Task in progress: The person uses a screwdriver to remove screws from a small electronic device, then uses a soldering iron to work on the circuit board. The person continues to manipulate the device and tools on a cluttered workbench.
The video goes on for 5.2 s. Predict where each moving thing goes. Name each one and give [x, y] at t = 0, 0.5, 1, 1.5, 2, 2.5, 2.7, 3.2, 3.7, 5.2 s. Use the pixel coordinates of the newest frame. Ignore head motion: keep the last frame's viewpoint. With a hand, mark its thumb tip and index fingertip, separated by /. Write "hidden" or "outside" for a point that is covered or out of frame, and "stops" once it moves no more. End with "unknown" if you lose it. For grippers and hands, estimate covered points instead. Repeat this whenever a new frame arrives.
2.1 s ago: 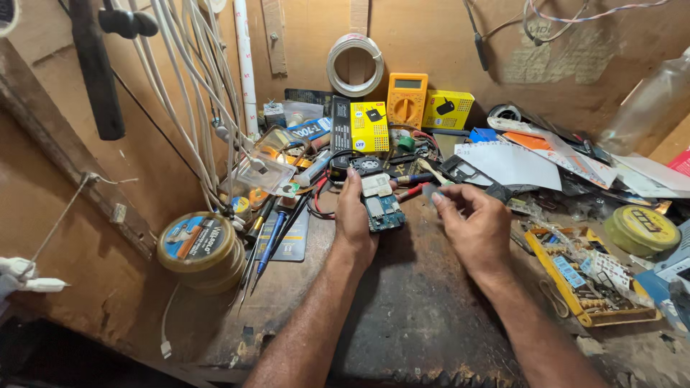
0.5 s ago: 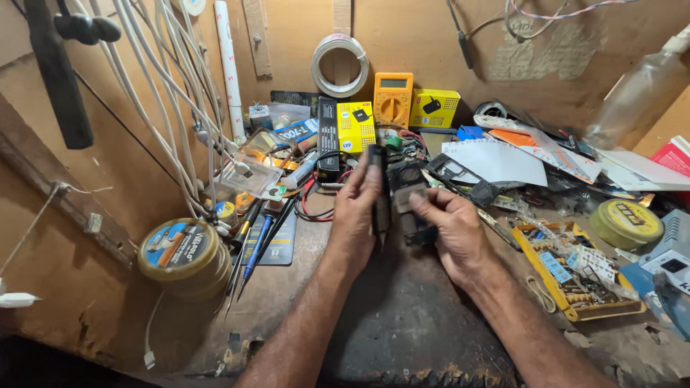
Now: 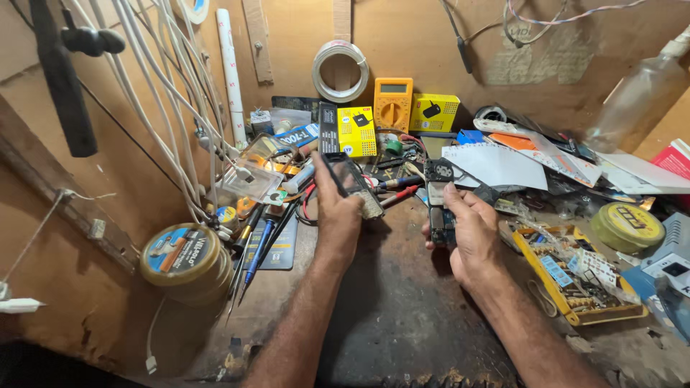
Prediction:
phone circuit board: [440, 200] [423, 201] [418, 211] [408, 221] [404, 226] [405, 227] [407, 227] [406, 229] [406, 229] [417, 227]
phone front housing with keypad: [351, 185] [350, 167] [353, 172] stops
dark blue screwdriver: [401, 182] [401, 182] [401, 182] [401, 182] [401, 182] [401, 182] [401, 182] [401, 182] hidden [458, 202]
left hand: [357, 198]/[315, 152] [368, 179]/[337, 142] [412, 239]/[417, 184] [410, 242]/[403, 198] [409, 239]/[403, 207] [410, 240]/[407, 208] [412, 242]/[412, 205] [368, 184]/[370, 163] [414, 197]/[405, 180] [425, 243]/[419, 199]
right hand: [451, 185]/[438, 199] [421, 202]/[419, 196] [418, 205]/[424, 187] [489, 178]/[492, 180] [441, 207]/[449, 207] [435, 210]/[443, 209] [433, 210]/[441, 209] [440, 202]/[444, 200] [449, 207]/[456, 194] [454, 188]/[444, 194]

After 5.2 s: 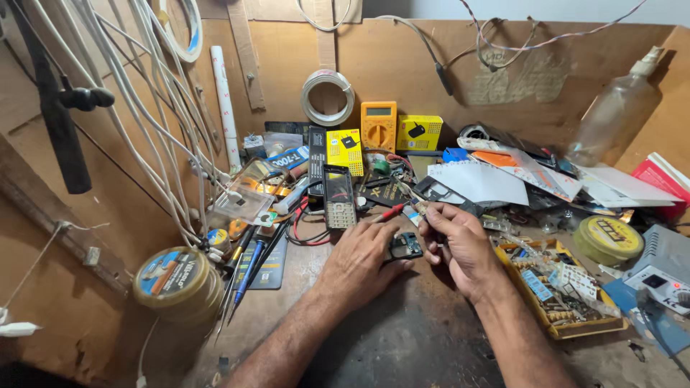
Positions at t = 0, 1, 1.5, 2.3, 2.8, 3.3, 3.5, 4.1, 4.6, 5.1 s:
phone circuit board: [397, 248] [383, 244] stops
dark blue screwdriver: [431, 223] [446, 256] [443, 259] [454, 254] [441, 256] [439, 255] [437, 258] [450, 254] [444, 251] [439, 253]
left hand: [405, 264]/[397, 221] [386, 255]/[371, 210] [387, 256]/[371, 215] [386, 257]/[370, 215] [385, 255]/[372, 214] [384, 255]/[376, 216] [384, 255]/[374, 216] [386, 253]/[375, 212] [395, 261]/[385, 225] [392, 262]/[385, 232]
right hand: [431, 209]/[422, 215] [435, 259]/[436, 248] [433, 260]/[434, 249] [441, 249]/[444, 241] [431, 256]/[434, 249] [430, 253]/[433, 251] [428, 256]/[432, 252] [433, 255]/[440, 242] [433, 255]/[431, 240] [434, 263]/[427, 248]

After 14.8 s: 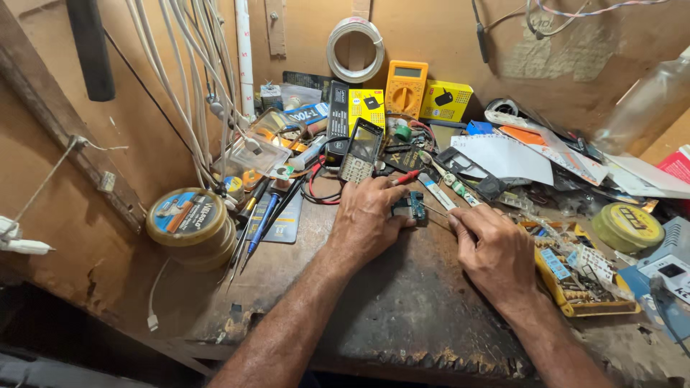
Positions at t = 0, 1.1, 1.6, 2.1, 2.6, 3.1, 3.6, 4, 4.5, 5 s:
phone circuit board: [402, 207] [401, 207] [403, 207] [402, 206] [403, 207] [391, 187] [397, 188] [408, 205] stops
dark blue screwdriver: [456, 221] [465, 221] [463, 220] [461, 220] [460, 222] [480, 217] [482, 216] [471, 222] [467, 223] [464, 224]
left hand: [411, 225]/[407, 194] [410, 225]/[406, 194] [410, 224]/[406, 193] [410, 224]/[407, 194] [411, 225]/[409, 193] [404, 173]/[413, 175] [414, 189]/[411, 172] [416, 224]/[410, 187] stops
right hand: [453, 222]/[454, 214] [458, 223]/[459, 214] [454, 222]/[455, 210] [451, 224]/[451, 211] [450, 225]/[450, 212] [468, 212]/[470, 200] [468, 211]/[471, 197] [458, 220]/[458, 208] [455, 221]/[455, 211] [455, 227]/[454, 213]

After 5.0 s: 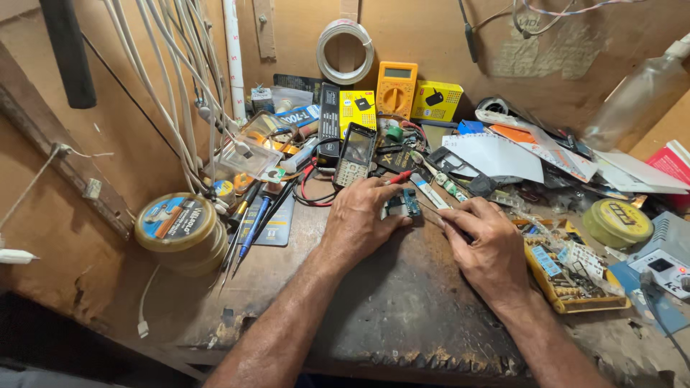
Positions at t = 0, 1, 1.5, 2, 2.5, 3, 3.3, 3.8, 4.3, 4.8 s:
phone circuit board: [397, 205] [399, 211] [376, 213] [376, 213] [376, 213] [376, 213] [376, 213] [376, 213] [399, 208] [393, 206]
dark blue screwdriver: [454, 222] [465, 217] [478, 222] [492, 228] [492, 228] hidden hidden hidden hidden hidden
purple soldering iron: hidden outside outside outside outside [567, 188] [463, 170] [463, 170] [491, 185] [478, 203]
left hand: [407, 223]/[402, 190] [412, 230]/[405, 188] [549, 252]/[575, 199] [612, 280]/[608, 275] [669, 296]/[659, 290] [580, 197]/[580, 216] [467, 164]/[476, 175] [482, 182]/[491, 196] [407, 215]/[400, 183] [395, 221]/[387, 175]
right hand: [445, 225]/[443, 212] [459, 215]/[464, 196] [570, 218]/[581, 201] outside outside [603, 239]/[618, 227] [484, 249]/[491, 226] [511, 165]/[486, 151] [477, 182]/[477, 171] [475, 194]/[459, 180]

